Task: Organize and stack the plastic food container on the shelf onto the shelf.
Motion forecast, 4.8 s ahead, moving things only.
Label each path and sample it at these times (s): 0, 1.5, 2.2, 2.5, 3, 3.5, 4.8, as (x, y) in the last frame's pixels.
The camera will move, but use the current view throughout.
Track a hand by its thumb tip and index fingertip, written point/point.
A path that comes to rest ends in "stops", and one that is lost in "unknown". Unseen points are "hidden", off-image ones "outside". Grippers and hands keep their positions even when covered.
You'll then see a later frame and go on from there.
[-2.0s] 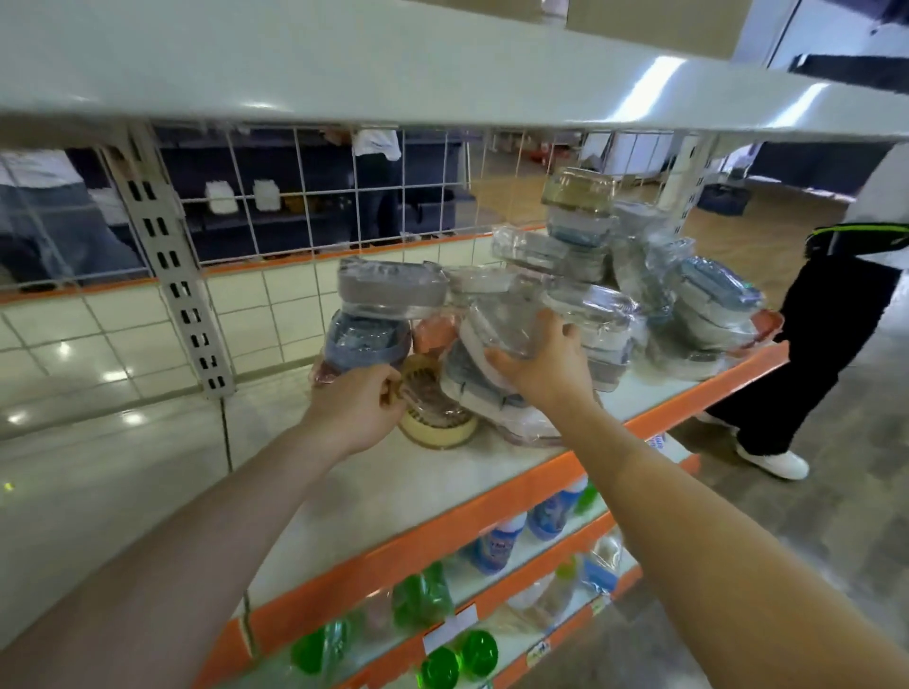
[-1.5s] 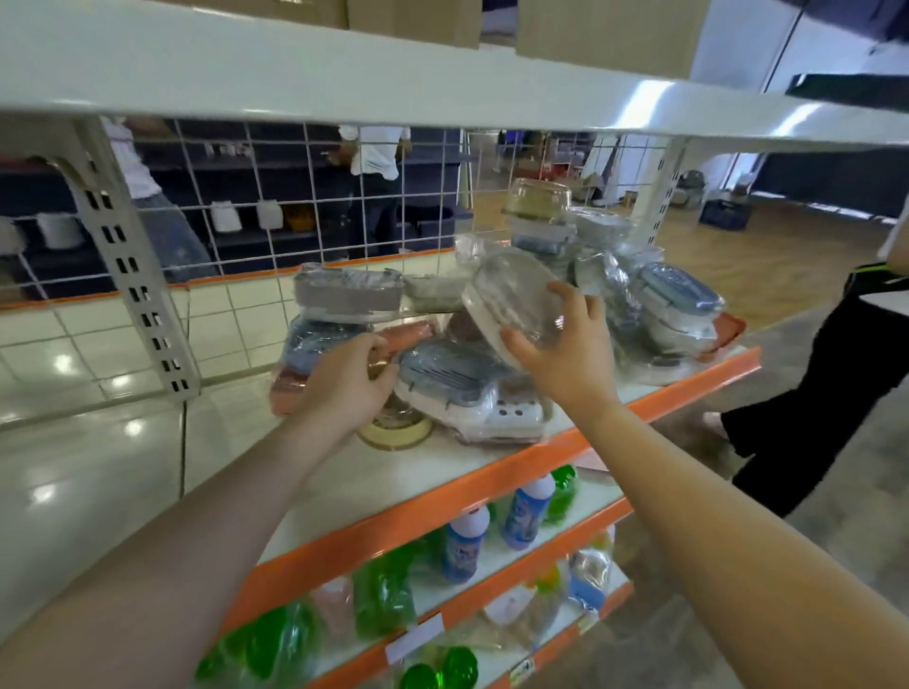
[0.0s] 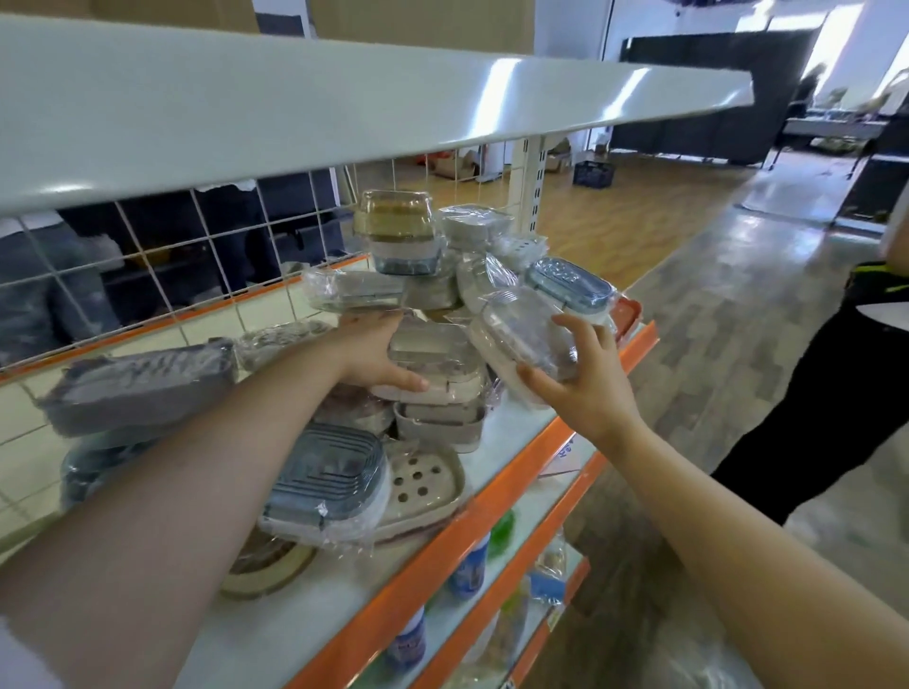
clear plastic-wrapped container: (523, 341) (503, 445) hidden hidden hidden hidden hidden
clear plastic-wrapped container: (433, 358) (340, 426) hidden hidden hidden hidden hidden
left hand: (431, 388)/(405, 304) (379, 474)/(261, 373) outside unknown
right hand: (519, 363)/(550, 311) (478, 447)/(520, 371) outside unknown

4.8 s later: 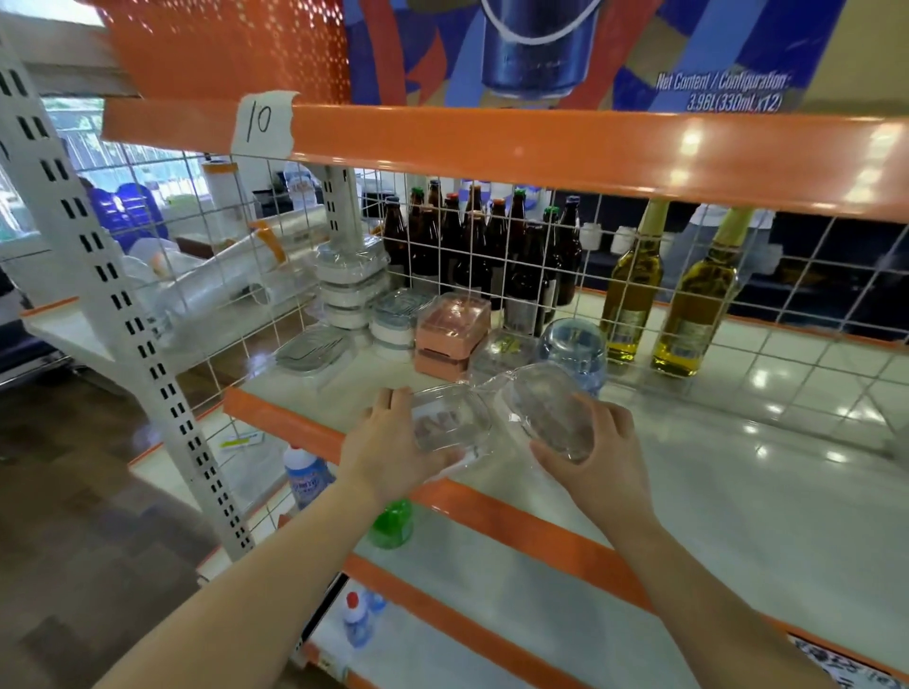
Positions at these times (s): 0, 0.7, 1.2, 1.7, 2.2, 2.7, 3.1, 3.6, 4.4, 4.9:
clear plastic-wrapped container: (548, 412) (738, 473) (706, 457) (647, 403) (641, 397) (631, 416) stops
clear plastic-wrapped container: (450, 423) (584, 455) (555, 449) (503, 443) (512, 444) (574, 467) (657, 397) (649, 384) (654, 396) (651, 401)
left hand: (465, 444)/(412, 383) (624, 488)/(569, 419) (591, 467)/(550, 407) (536, 459)/(492, 404) (537, 457)/(500, 395) (626, 494)/(580, 415) (706, 425)/(657, 354) (711, 391)/(650, 352) (585, 386)/(583, 332) (588, 382)/(588, 327)
right hand: (532, 441)/(574, 390) (708, 496)/(763, 458) (686, 481)/(720, 442) (640, 417)/(660, 392) (650, 404)/(654, 395) (720, 442)/(727, 427) (765, 461)/(771, 441) (779, 458)/(782, 436) (639, 395)/(678, 374) (629, 371)/(676, 363)

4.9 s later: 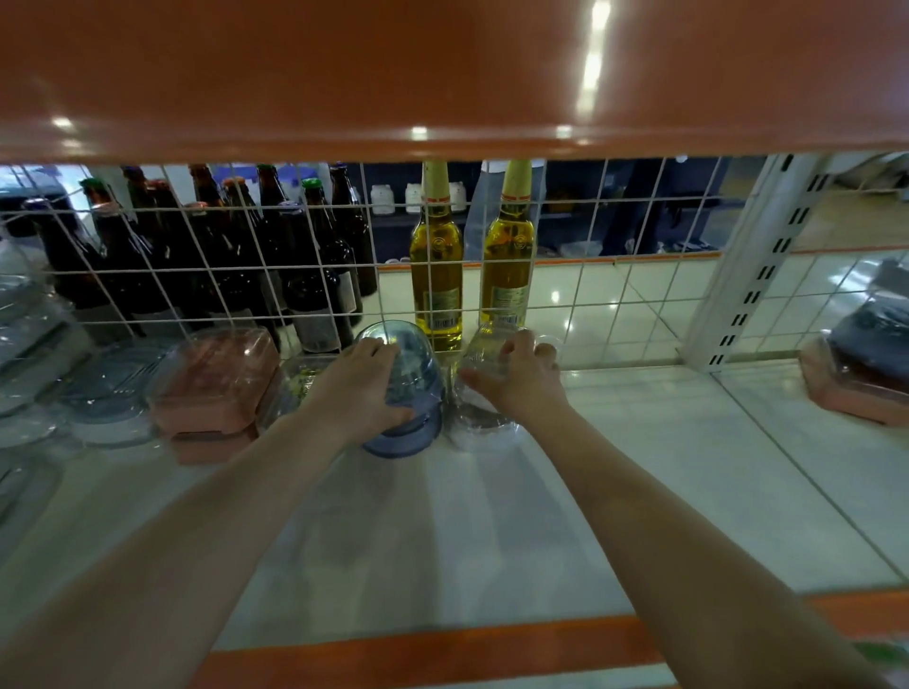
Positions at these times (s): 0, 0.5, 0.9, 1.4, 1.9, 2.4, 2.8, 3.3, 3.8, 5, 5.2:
left hand: (421, 404)/(401, 331) (418, 406)/(398, 332) (415, 406)/(396, 335) (414, 409)/(396, 336) (428, 385)/(414, 332) (666, 385)/(659, 359) (888, 399)/(866, 372) outside outside outside outside
right hand: (462, 370)/(505, 341) (466, 380)/(504, 348) (468, 362)/(514, 340) (446, 389)/(470, 346) (482, 389)/(516, 332) (783, 398)/(789, 377) outside outside outside outside outside

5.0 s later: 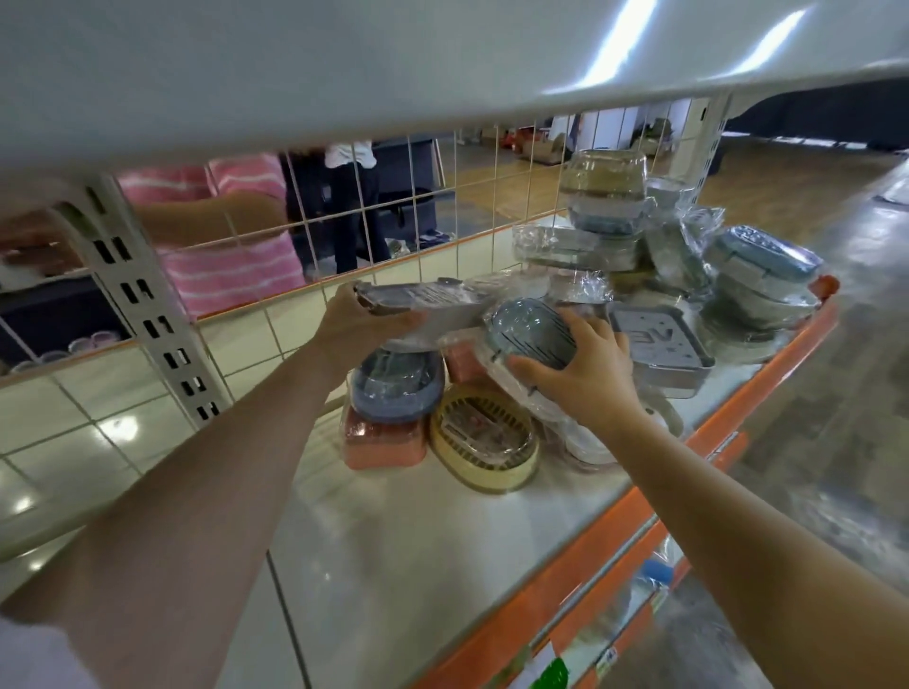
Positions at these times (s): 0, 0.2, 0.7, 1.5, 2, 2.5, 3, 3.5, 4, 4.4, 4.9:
white container with ribbed blue-gray lid: (528, 341) (526, 344) (445, 388) outside outside outside hidden hidden hidden hidden hidden
gray rectangular container: (423, 307) (417, 303) (304, 360) outside hidden hidden hidden hidden hidden hidden hidden
left hand: (437, 314)/(392, 294) (424, 310)/(401, 307) (308, 382)/(267, 385) outside unknown
right hand: (507, 355)/(561, 302) (507, 362)/(560, 304) (426, 420)/(471, 334) outside outside unknown

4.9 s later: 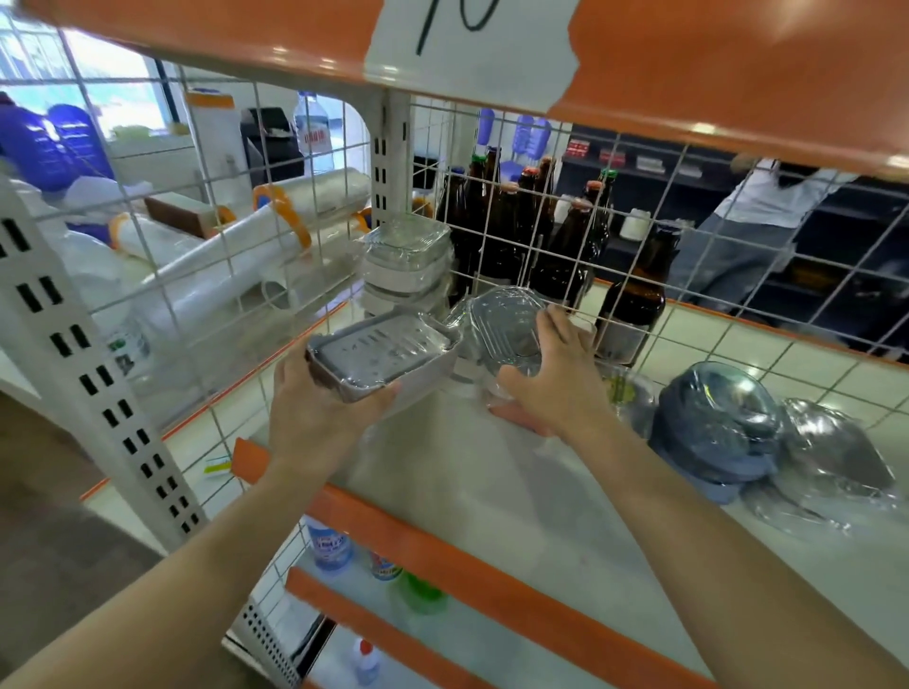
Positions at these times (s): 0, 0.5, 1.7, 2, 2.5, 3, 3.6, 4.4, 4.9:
white container with ribbed blue-gray lid: (506, 332) (489, 310) (479, 306) stops
gray rectangular container: (386, 358) (363, 359) (408, 408) (431, 390) (433, 415) (433, 410) (616, 472) (631, 400) (626, 385)
left hand: (394, 386)/(331, 334) (379, 384)/(309, 337) (383, 374)/(357, 371) (351, 390)/(331, 377) (346, 432)/(338, 400) (330, 417)/(336, 384) (467, 455)/(477, 422) (547, 401)/(578, 345) (563, 417)/(573, 357)
right hand: (501, 363)/(541, 303) (495, 328)/(504, 298) (431, 447)/(446, 387) (450, 404)/(480, 401) (454, 404)/(480, 385) (460, 396)/(471, 379) (666, 482)/(681, 464) (611, 422)/(656, 402) (631, 402)/(661, 390)

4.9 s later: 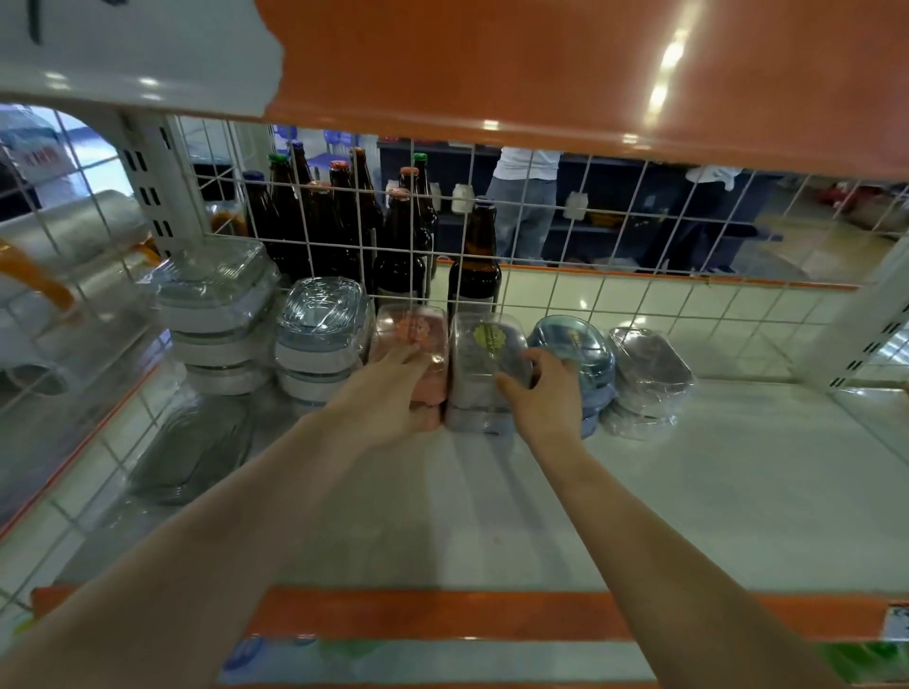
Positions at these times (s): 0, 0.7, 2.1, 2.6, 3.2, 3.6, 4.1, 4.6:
left hand: (439, 411)/(433, 347) (429, 416)/(438, 382) outside outside outside outside outside outside
right hand: (496, 374)/(516, 354) (505, 376)/(518, 363) outside outside outside outside outside outside

